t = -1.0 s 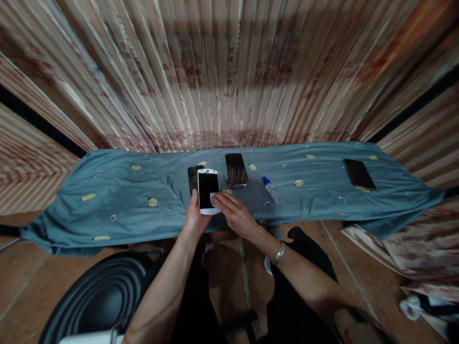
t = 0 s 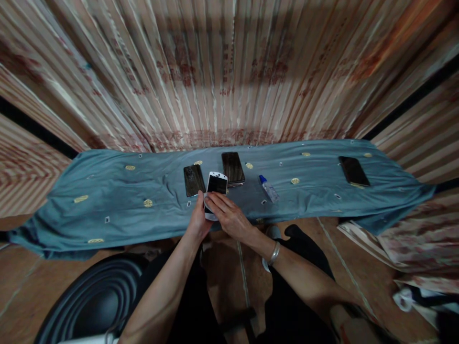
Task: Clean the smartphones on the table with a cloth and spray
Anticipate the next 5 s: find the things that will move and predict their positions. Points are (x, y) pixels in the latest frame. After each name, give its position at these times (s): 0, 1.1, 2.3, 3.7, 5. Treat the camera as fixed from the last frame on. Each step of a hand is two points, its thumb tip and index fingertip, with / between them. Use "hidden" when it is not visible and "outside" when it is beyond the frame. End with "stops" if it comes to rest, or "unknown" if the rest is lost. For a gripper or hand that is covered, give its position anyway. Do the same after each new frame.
white smartphone: (215, 194) (223, 199) (218, 196) (229, 201) (206, 193)
small grey cleaning cloth: (206, 199) hidden hidden hidden (217, 205)
left hand: (203, 191)/(212, 193) (213, 194)/(222, 194) (214, 194)/(209, 187) (232, 206)/(236, 200) (204, 192)/(212, 192)
right hand: (218, 213)/(204, 200) (236, 185)/(230, 176) (226, 195)/(227, 193) (230, 189)/(224, 180) (222, 210)/(208, 197)

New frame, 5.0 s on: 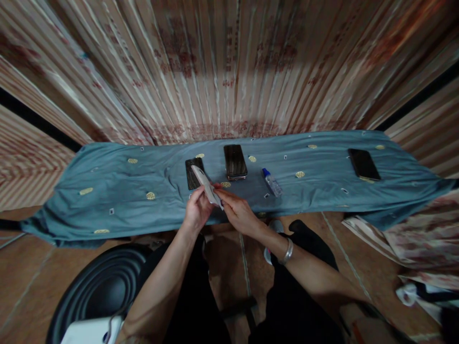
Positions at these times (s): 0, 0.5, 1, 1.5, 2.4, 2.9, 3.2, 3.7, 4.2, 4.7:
white smartphone: (207, 186) (218, 191) (225, 195) (229, 197) (232, 198) (230, 199) (227, 196) (224, 192) (216, 185) (204, 183)
small grey cleaning cloth: (217, 199) hidden hidden hidden (228, 175) (234, 183) (231, 181) (224, 179) (220, 189) (216, 196)
left hand: (205, 185)/(213, 185) (220, 195)/(226, 189) (226, 199)/(230, 194) (228, 199)/(233, 196) (233, 202)/(238, 197) (229, 200)/(236, 195) (224, 198)/(230, 194) (225, 195)/(230, 192) (220, 188)/(223, 186) (204, 181)/(209, 183)
right hand: (223, 203)/(209, 190) (228, 196)/(216, 183) (230, 189)/(221, 180) (232, 187)/(222, 177) (234, 184)/(223, 172) (235, 182)/(226, 174) (231, 186)/(223, 175) (229, 192)/(219, 179) (224, 194)/(213, 185) (219, 201)/(208, 193)

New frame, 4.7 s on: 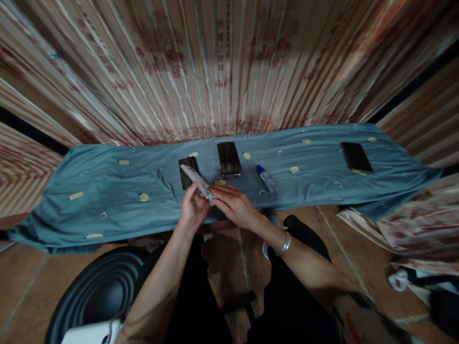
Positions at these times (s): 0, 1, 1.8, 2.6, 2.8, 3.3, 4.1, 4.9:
white smartphone: (197, 183) (210, 184) (231, 194) (218, 177) (216, 174) (217, 169) (227, 162) (229, 159)
small grey cleaning cloth: (210, 196) (219, 182) (229, 167) (220, 189) (226, 189) (238, 182) (240, 183) (239, 177)
left hand: (198, 181)/(203, 182) (208, 187)/(215, 186) (229, 197)/(234, 199) (215, 177)/(224, 177) (213, 174)/(223, 174) (214, 168)/(223, 170) (232, 167)/(229, 165) (226, 173)/(220, 166)
right hand: (213, 201)/(202, 193) (223, 191)/(212, 183) (235, 179)/(225, 166) (231, 199)/(215, 186) (234, 196)/(220, 181) (245, 185)/(234, 174) (236, 183)/(231, 173) (237, 167)/(235, 171)

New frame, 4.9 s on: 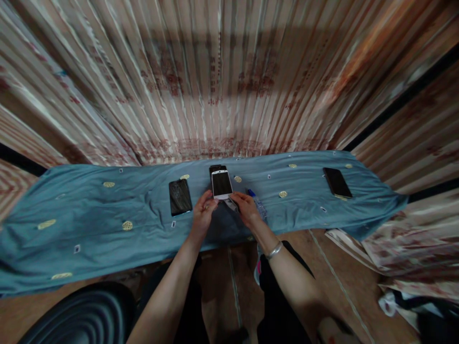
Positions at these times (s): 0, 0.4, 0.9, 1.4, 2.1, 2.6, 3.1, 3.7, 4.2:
small grey cleaning cloth: (231, 204) hidden hidden hidden (215, 219) (205, 222) (199, 219) (195, 222) (197, 223)
clear spray bottle with blue cap: (257, 203) (257, 203) (257, 203) (257, 203) (257, 203) (259, 202) (225, 228) (210, 225) hidden
left hand: (218, 200)/(213, 192) (219, 200)/(215, 192) (222, 201)/(216, 191) (219, 201)/(214, 193) (220, 217)/(221, 216) (204, 218)/(204, 222) (196, 214)/(202, 216) (192, 216)/(196, 214) (191, 216)/(198, 215)

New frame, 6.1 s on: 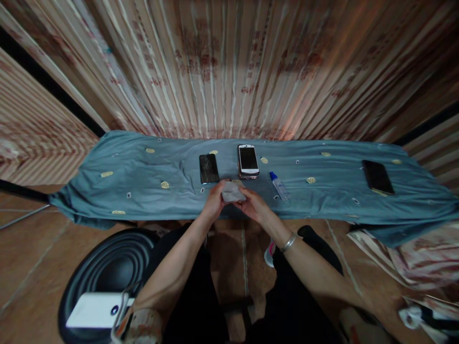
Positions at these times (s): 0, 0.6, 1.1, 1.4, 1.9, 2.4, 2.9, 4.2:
blue-purple gradient smartphone: (209, 168) (209, 167) (208, 166) (211, 170) (230, 179) (228, 176) (230, 179) (236, 182)
small grey cleaning cloth: (232, 192) (242, 189) (239, 188) (238, 180) (236, 160) (223, 170) (240, 162) (245, 157)
left hand: (224, 181)/(230, 181) (222, 179)/(205, 162) (216, 175)/(203, 161) (206, 172)/(206, 169) (218, 180)/(225, 173) (215, 176)/(226, 172) (220, 179)/(227, 176) (227, 179)/(235, 177)
right hand: (239, 188)/(237, 186) (249, 185)/(248, 183) (246, 183)/(243, 180) (244, 177)/(243, 175) (236, 172)/(231, 162) (224, 186)/(221, 169) (236, 175)/(240, 157) (247, 173)/(243, 156)

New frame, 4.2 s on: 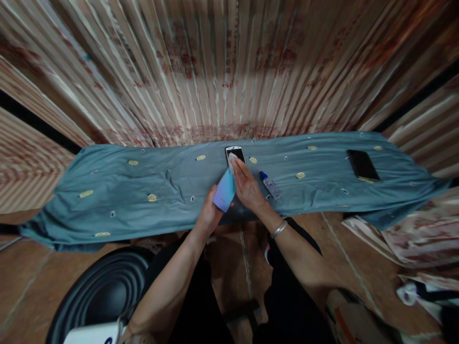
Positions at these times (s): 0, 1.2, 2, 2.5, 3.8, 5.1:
blue-purple gradient smartphone: (226, 187) (215, 178) (220, 182) (224, 183) (209, 172) hidden
small grey cleaning cloth: (232, 161) (210, 192) (230, 172) (215, 179) (220, 192) (215, 199)
left hand: (216, 186)/(224, 183) (200, 181)/(214, 183) (207, 184)/(217, 182) (209, 184)/(221, 180) (196, 178)/(206, 175) unknown
right hand: (236, 177)/(230, 160) (215, 198)/(205, 195) (232, 183)/(225, 173) (223, 191)/(214, 181) (217, 188)/(217, 189) (214, 196)/(205, 188)

